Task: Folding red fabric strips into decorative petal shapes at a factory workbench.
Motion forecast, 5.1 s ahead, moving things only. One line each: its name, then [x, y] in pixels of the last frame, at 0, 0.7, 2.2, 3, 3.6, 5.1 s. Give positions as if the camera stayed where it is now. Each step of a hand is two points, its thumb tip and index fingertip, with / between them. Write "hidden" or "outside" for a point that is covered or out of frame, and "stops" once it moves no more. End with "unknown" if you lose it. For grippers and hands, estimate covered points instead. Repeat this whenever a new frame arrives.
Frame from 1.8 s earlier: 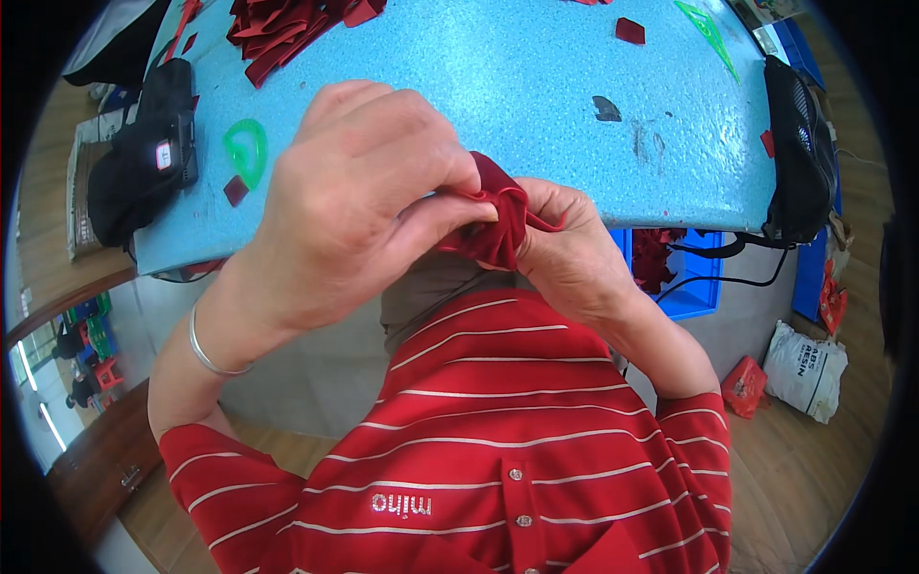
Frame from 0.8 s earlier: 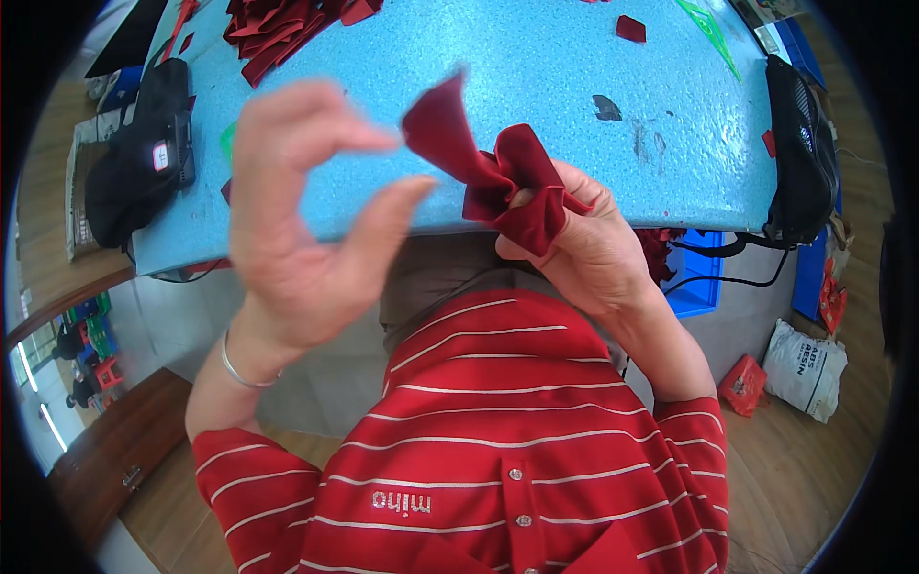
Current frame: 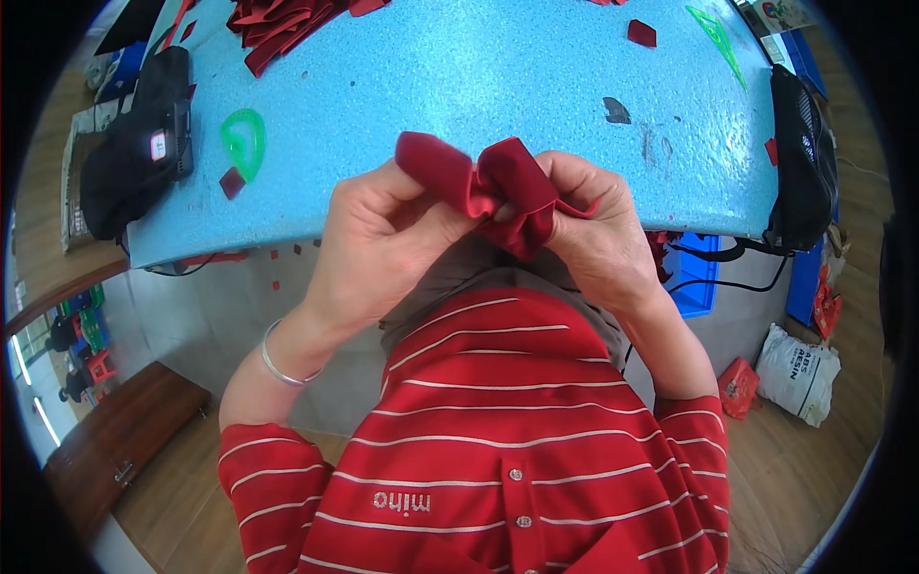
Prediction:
dark red fabric ribbon bow: [491, 189] [483, 165] [493, 170] [497, 174] [501, 178] [506, 173]
left hand: [474, 204]/[486, 182] [478, 180]/[475, 152] [485, 191]/[481, 158] [509, 187]/[517, 165] [508, 196]/[518, 166] [521, 201]/[528, 179]
right hand: [502, 208]/[500, 196] [533, 170]/[532, 168] [551, 173]/[552, 171] [536, 181]/[543, 168] [566, 189]/[574, 178] [572, 196]/[575, 174]

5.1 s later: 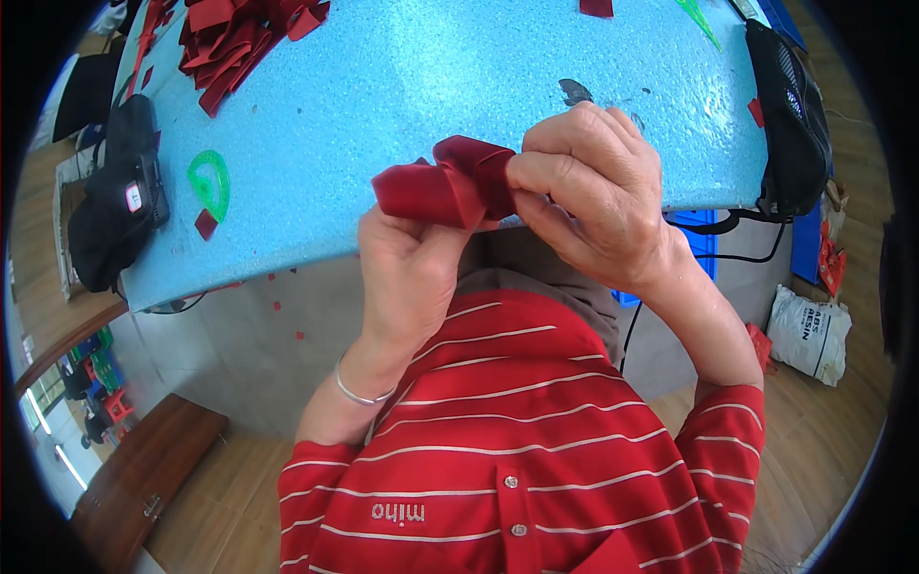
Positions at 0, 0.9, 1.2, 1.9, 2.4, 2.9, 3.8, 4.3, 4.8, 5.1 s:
dark red fabric ribbon bow: [451, 182] [446, 174] [453, 184] [458, 186] [467, 179] [465, 183] [494, 161] [506, 168] [524, 170] [530, 173]
left hand: [473, 209]/[477, 185] [471, 204]/[475, 175] [487, 214]/[489, 183] [446, 189]/[448, 170] [452, 188]/[464, 168] [482, 201]/[482, 167] [494, 195]/[505, 179] [474, 179]/[491, 163] [501, 187]/[514, 174] [519, 196]/[529, 179]
right hand: [529, 195]/[522, 173] [515, 198]/[517, 176] [518, 196]/[522, 181] [538, 201]/[543, 185] [557, 190]/[530, 158] [521, 214]/[497, 165] [536, 138]/[504, 91] [592, 197]/[593, 175] [567, 210]/[572, 182] [556, 210]/[561, 183]

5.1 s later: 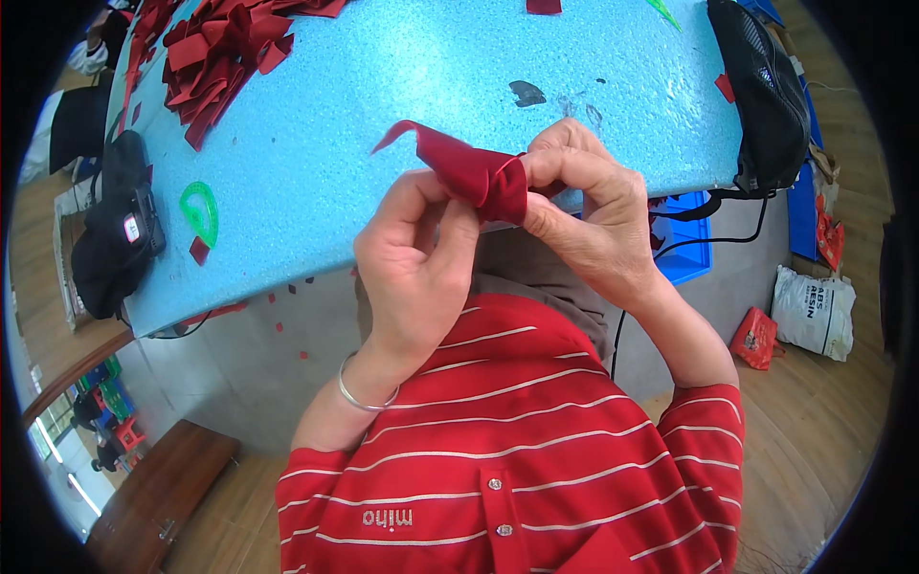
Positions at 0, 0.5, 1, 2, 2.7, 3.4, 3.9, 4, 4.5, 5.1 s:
dark red fabric ribbon bow: [477, 177] [486, 175] [490, 175] [497, 171] [486, 179] [499, 177] [497, 181] [497, 182] [504, 198] [503, 198]
left hand: [468, 199]/[477, 183] [475, 201]/[480, 187] [485, 201]/[489, 188] [503, 202]/[505, 193] [453, 190]/[470, 175] [482, 197]/[495, 184] [500, 206]/[502, 195] [502, 207]/[504, 195] [498, 209]/[507, 184] [479, 212]/[494, 201]
right hand: [504, 209]/[508, 182] [525, 207]/[514, 184] [518, 208]/[516, 186] [538, 203]/[543, 194] [557, 198]/[549, 171] [546, 206]/[541, 191] [538, 212]/[543, 202] [540, 213]/[549, 206] [575, 220]/[585, 214] [559, 211]/[558, 203]

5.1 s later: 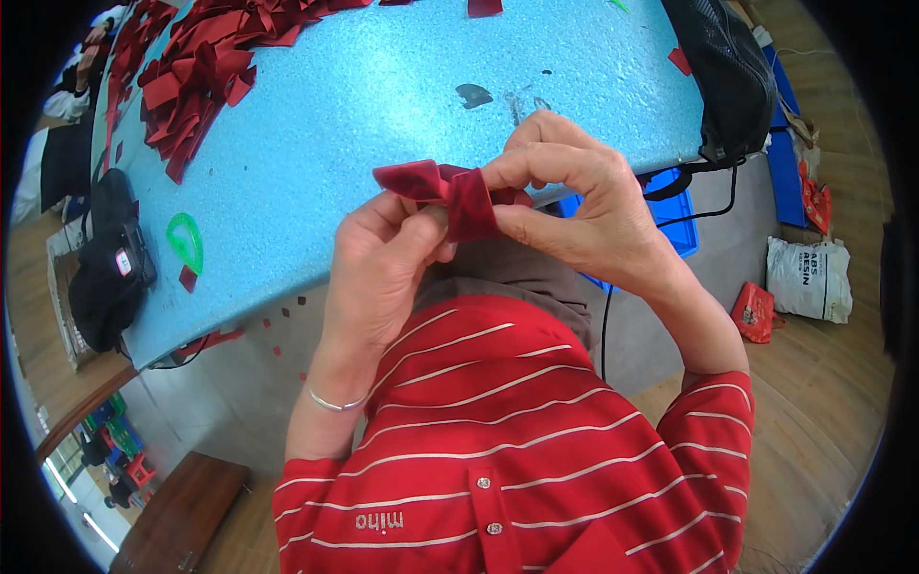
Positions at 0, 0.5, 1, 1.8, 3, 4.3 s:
dark red fabric ribbon bow: [454, 197] [457, 211] [450, 194] [461, 192] [452, 193] [455, 168]
left hand: [434, 213]/[447, 201] [446, 217]/[455, 196] [418, 204]/[431, 185] [418, 204]/[432, 187] [441, 205]/[447, 177] [442, 188]/[454, 195]
right hand: [509, 202]/[505, 195] [539, 215]/[540, 204] [514, 200]/[505, 176] [526, 175]/[525, 160] [516, 203]/[508, 176] [508, 204]/[504, 176]

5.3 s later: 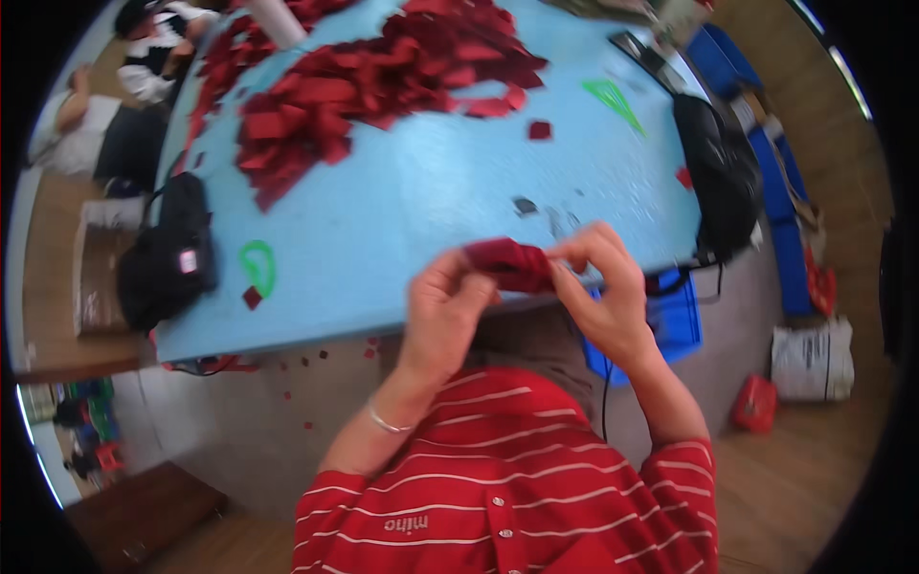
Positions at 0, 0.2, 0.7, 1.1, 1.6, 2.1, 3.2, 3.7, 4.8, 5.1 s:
dark red fabric ribbon bow: [511, 264] [506, 264] [525, 271] [514, 259] [515, 263] [512, 262] [520, 261] [523, 271] [551, 269] [551, 275]
left hand: [492, 270]/[509, 253] [504, 271]/[512, 254] [501, 270]/[515, 257] [490, 262]/[501, 241] [489, 263]/[504, 245] [493, 267]/[500, 247] [489, 263]/[499, 250] [495, 271]/[499, 261] [515, 280]/[510, 267] [519, 280]/[521, 273]
right hand: [553, 273]/[557, 259] [543, 275]/[541, 266] [569, 271]/[564, 258] [557, 272]/[559, 260] [556, 274]/[556, 273] [551, 281]/[553, 273] [576, 284]/[573, 247] [566, 303]/[556, 273] [557, 271]/[553, 258] [561, 272]/[558, 256]

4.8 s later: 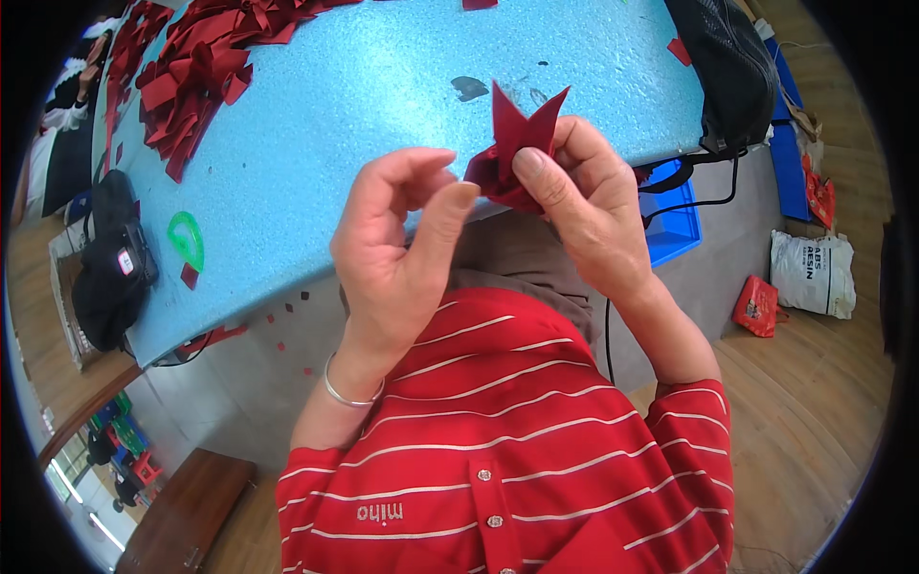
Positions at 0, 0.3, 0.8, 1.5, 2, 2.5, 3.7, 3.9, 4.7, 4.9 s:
dark red fabric ribbon bow: [510, 158] [511, 166] [515, 167] [502, 179] [478, 172] [497, 192] [478, 183] [481, 186] [479, 208] [489, 203]
left hand: [455, 183]/[448, 165] [466, 181]/[469, 170] [468, 199]/[468, 174] [467, 200]/[466, 186] [430, 189]/[430, 186] [444, 189]/[450, 168] [469, 190]/[466, 163] [467, 190]/[466, 159] [446, 188]/[460, 167] [451, 206]/[464, 181]
right hand: [518, 160]/[512, 143] [525, 161]/[518, 138] [526, 164]/[514, 149] [502, 178]/[514, 162] [538, 154]/[507, 150] [520, 185]/[513, 153] [518, 185]/[509, 144] [518, 185]/[506, 147] [511, 202]/[504, 173] [519, 197]/[512, 169]

